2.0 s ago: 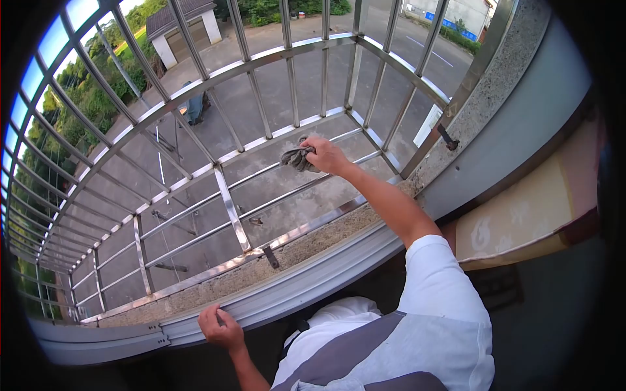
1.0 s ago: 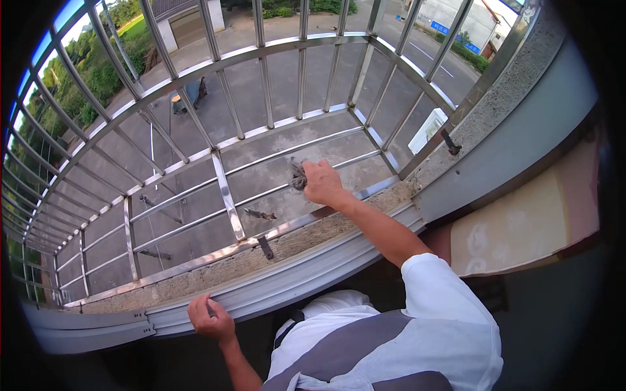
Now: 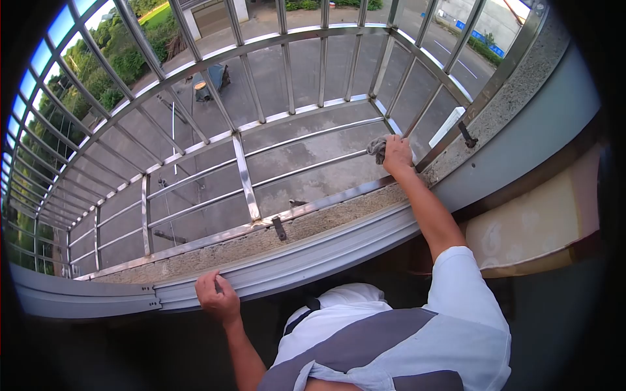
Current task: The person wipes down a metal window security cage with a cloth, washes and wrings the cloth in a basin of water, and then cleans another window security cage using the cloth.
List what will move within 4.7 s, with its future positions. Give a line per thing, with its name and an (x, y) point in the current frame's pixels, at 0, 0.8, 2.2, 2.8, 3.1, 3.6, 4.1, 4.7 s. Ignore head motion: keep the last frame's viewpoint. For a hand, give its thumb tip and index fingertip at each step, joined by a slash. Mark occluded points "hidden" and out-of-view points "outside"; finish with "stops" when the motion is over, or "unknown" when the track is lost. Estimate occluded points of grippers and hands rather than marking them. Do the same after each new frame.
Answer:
gray cleaning cloth: (379, 150) (190, 266) (183, 217) (212, 206) (166, 224) (148, 174) (152, 186) (164, 181)
left hand: (217, 279)/(216, 273) (188, 263)/(180, 251) (171, 213)/(172, 213) (196, 203)/(196, 202) (152, 220)/(153, 221) (142, 182)/(139, 174) (156, 203)/(156, 188) (154, 174)/(156, 169)
right hand: (387, 154)/(386, 142) (205, 292)/(192, 271) (333, 229)/(329, 225) stops

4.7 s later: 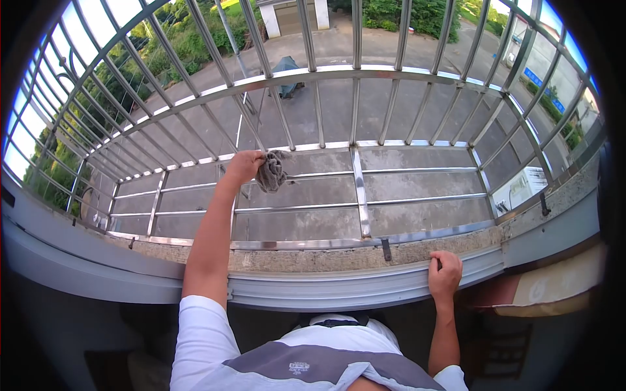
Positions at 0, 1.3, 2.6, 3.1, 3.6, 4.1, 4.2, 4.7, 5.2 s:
gray cleaning cloth: (271, 171) (255, 183) (307, 179) (287, 183) (346, 179) (259, 181) (266, 173) (333, 149) (341, 132)
left hand: (262, 161)/(264, 156) (246, 181)/(252, 175) (302, 183)/(300, 172) (287, 182)/(284, 173) (340, 175)/(344, 170) (256, 182)/(253, 170) (268, 169)/(258, 163) (340, 148)/(332, 153) (344, 138)/(338, 126)

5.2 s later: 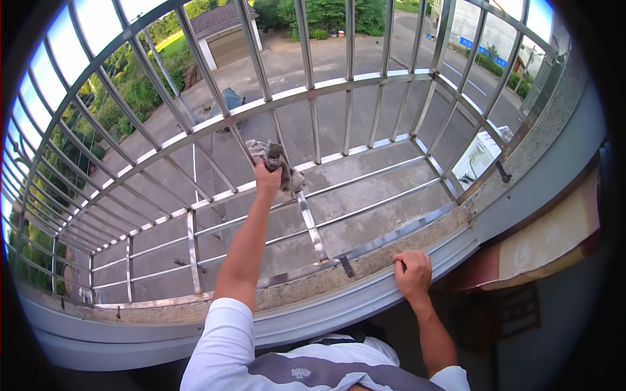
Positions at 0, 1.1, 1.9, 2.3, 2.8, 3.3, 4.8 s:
gray cleaning cloth: (276, 163) (258, 183) (281, 187) (231, 219) (231, 200) (212, 212) (218, 201)
left hand: (279, 168)/(271, 158) (260, 191)/(251, 176) (269, 193)/(270, 179) (217, 204)/(214, 201) (233, 204)/(233, 197) (200, 205)/(196, 200) (214, 197)/(209, 200)

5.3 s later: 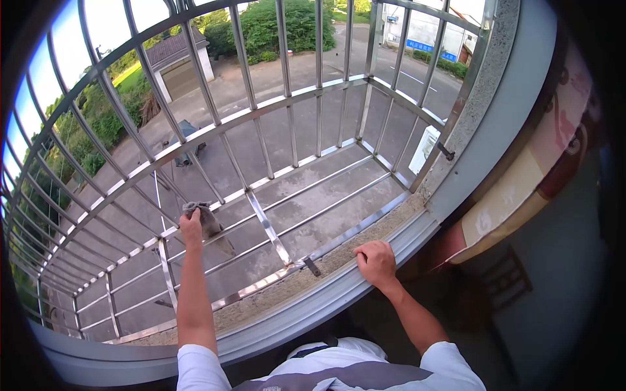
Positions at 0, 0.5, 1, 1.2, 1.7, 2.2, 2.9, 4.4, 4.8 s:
gray cleaning cloth: (206, 221) (335, 247) (324, 281) (319, 234) (273, 237) (258, 214) (151, 236) (150, 251) (160, 250)
left hand: (199, 210)/(199, 210) (310, 236)/(321, 236) (296, 317)/(290, 307) (251, 332)/(245, 325) (243, 334)/(240, 329) (244, 335)/(241, 330) (245, 335)/(241, 331) (150, 242)/(144, 236) (155, 251)/(154, 241)
right hand: (361, 252)/(359, 253) (362, 256)/(361, 248) (346, 256)/(326, 256) (329, 207)/(312, 207) (266, 257)/(259, 251) (266, 220)/(259, 211) (150, 223)/(146, 211) (342, 265)/(335, 260) (339, 266)/(333, 261)

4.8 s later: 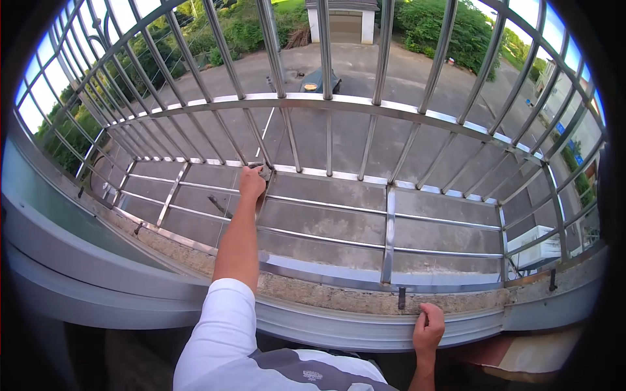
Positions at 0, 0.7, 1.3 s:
gray cleaning cloth: (263, 179) (346, 230) (354, 248)
left hand: (258, 177)/(262, 166) (335, 227)/(342, 220) (351, 259)/(358, 248)

